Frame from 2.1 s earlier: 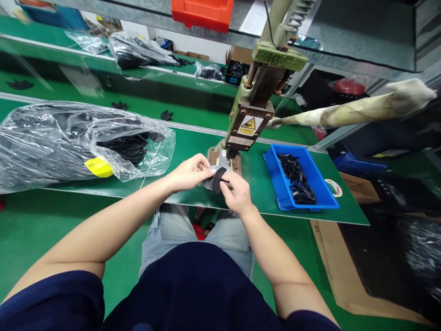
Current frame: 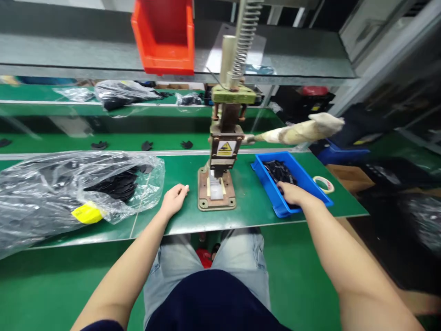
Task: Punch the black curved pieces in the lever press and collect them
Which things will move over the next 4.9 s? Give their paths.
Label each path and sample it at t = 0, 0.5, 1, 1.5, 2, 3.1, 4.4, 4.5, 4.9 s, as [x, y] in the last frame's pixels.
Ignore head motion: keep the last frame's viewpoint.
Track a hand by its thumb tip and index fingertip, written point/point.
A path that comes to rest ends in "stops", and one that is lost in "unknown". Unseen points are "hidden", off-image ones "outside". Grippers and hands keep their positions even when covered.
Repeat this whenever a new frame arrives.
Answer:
tape-wrapped press lever: [296, 132] [296, 132] [296, 132] [296, 132] [296, 132] [259, 173] stops
thin black strip: hidden hidden [298, 187] [227, 211] [218, 216] [213, 183] stops
black curved piece: hidden hidden hidden hidden hidden hidden [146, 179] [149, 176] [180, 181]
left hand: [188, 187]/[187, 194] [189, 191]/[187, 196] [186, 189]/[185, 194] [222, 218]/[222, 206] [215, 222]/[217, 215] [210, 185]/[214, 184] [153, 180]/[151, 182] [154, 177]/[152, 180] [184, 176]/[179, 183]
right hand: [273, 195]/[275, 190] [279, 198]/[282, 194] [293, 187]/[296, 184] [230, 217]/[231, 211] [218, 221]/[217, 216] [258, 205]/[261, 207] [252, 208]/[255, 211] stops

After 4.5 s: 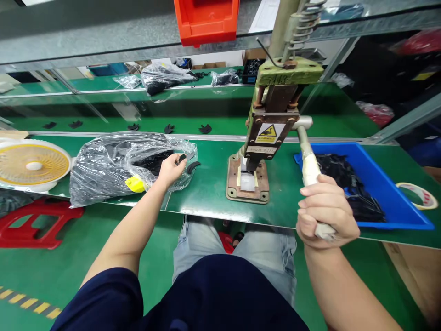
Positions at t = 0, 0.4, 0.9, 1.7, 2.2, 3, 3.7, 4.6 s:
black curved piece: [182, 159] [211, 167] [244, 173] stops
black curved piece: [193, 165] [193, 165] [193, 165] [193, 165] [194, 165] [195, 165] [217, 166] [237, 170]
left hand: [187, 160]/[185, 163] [215, 163]/[209, 169] [246, 171]/[235, 171] [248, 172]/[241, 172] [194, 165]/[191, 161] [196, 172]/[194, 162] [218, 168]/[215, 170] [241, 170]/[238, 171]

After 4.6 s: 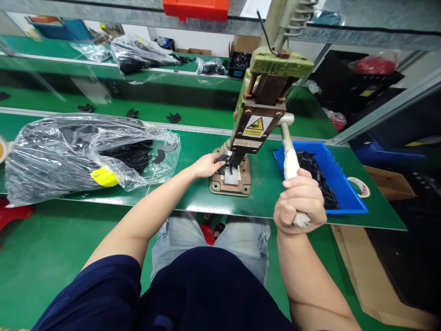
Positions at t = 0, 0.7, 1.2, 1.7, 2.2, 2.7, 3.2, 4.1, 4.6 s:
tape-wrapped press lever: [291, 163] [290, 161] [397, 105] stops
thin black strip: [232, 165] [232, 165] [232, 165] [235, 187] [230, 187] [227, 192] [200, 162] hidden hidden
black curved piece: [231, 168] [231, 168] [227, 166] [224, 195] [217, 194] [214, 198] [197, 162] [206, 118] [206, 118]
black curved piece: [223, 163] [224, 162] [219, 164] [215, 189] [211, 189] [208, 196] [195, 158] [206, 118] [206, 118]
left hand: [226, 163]/[223, 163] [230, 165]/[225, 165] [227, 164]/[224, 166] [232, 186]/[222, 187] [224, 182]/[214, 183] [224, 185]/[210, 185] [202, 159]/[196, 164] [204, 166]/[203, 168] [205, 178]/[202, 178]
right hand: [284, 202]/[285, 206] [288, 203]/[287, 205] [330, 151]/[362, 112] [225, 190]/[228, 183] [226, 190]/[225, 188] [224, 193]/[224, 192] [240, 198]/[238, 188] [301, 192]/[306, 184] [302, 182]/[307, 177]

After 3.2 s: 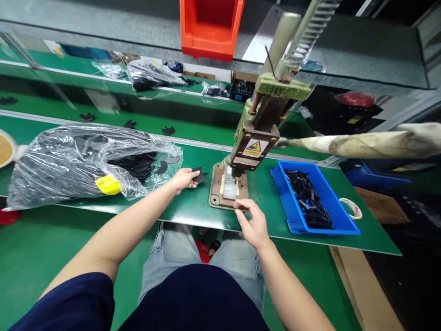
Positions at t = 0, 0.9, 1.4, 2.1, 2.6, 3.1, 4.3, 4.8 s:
tape-wrapped press lever: [358, 144] [358, 144] [358, 144] [358, 144] [358, 144] [358, 144] [352, 164] [285, 183]
black curved piece: [199, 176] [209, 136] stops
black curved piece: [197, 172] [209, 136] stops
thin black strip: hidden hidden hidden hidden [312, 203] [234, 214] [230, 181] [228, 179]
left hand: [202, 172]/[196, 176] [204, 180]/[202, 181] [204, 191]/[201, 191] [205, 191]/[201, 193] [206, 189]/[203, 184] [233, 219]/[238, 212] [224, 183]/[228, 183] [216, 178]/[221, 176]
right hand: [237, 212]/[236, 203] [295, 209]/[300, 202] [295, 200]/[301, 195] [298, 201]/[301, 197] [330, 208]/[319, 193] [243, 211]/[233, 210] [417, 171]/[365, 161] [273, 220]/[278, 229]

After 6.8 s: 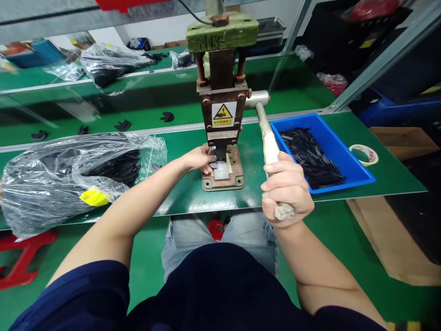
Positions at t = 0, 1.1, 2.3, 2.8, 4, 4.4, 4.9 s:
tape-wrapped press lever: [271, 149] [269, 147] [268, 147] [268, 148] [353, 50] stops
thin black strip: [220, 161] [220, 161] [220, 161] [220, 161] [221, 176] [219, 180] [218, 181]
black curved piece: [212, 158] [217, 162] [217, 162] [217, 162] [212, 182] [204, 186] [202, 188]
black curved piece: hidden [157, 168] [206, 159] [206, 158] [186, 189] [183, 192] [188, 191]
left hand: [220, 160]/[217, 156] [162, 171]/[155, 166] [215, 157]/[208, 160] [217, 159]/[207, 160] [205, 180]/[196, 183] [204, 181]/[193, 183] [207, 182]/[198, 180]
right hand: [263, 198]/[266, 199] [262, 192]/[267, 194] [261, 191]/[267, 195] [263, 192]/[269, 197] [207, 184]/[209, 180] [209, 189]/[209, 184] [212, 190]/[210, 187]

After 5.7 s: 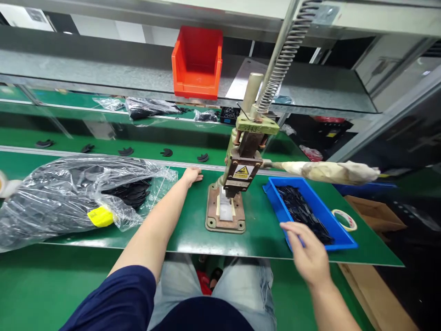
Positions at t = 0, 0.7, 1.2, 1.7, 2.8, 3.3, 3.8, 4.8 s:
tape-wrapped press lever: [324, 171] [324, 171] [324, 171] [324, 171] [324, 171] [317, 187] [272, 202] [271, 200]
thin black strip: hidden hidden [310, 212] [229, 232] [220, 223] [226, 202] stops
left hand: [204, 166]/[202, 169] [195, 210]/[191, 216] [193, 203]/[191, 203] [228, 238]/[232, 231] [224, 228]/[223, 219] [220, 202]/[222, 202] [220, 204]/[223, 203] [164, 180]/[159, 181]
right hand: [289, 235]/[281, 226] [290, 216]/[294, 212] [307, 205]/[299, 206] [232, 224]/[228, 233] [242, 223]/[237, 217] [411, 220]/[327, 176] [267, 241]/[271, 249] [266, 237]/[270, 243]

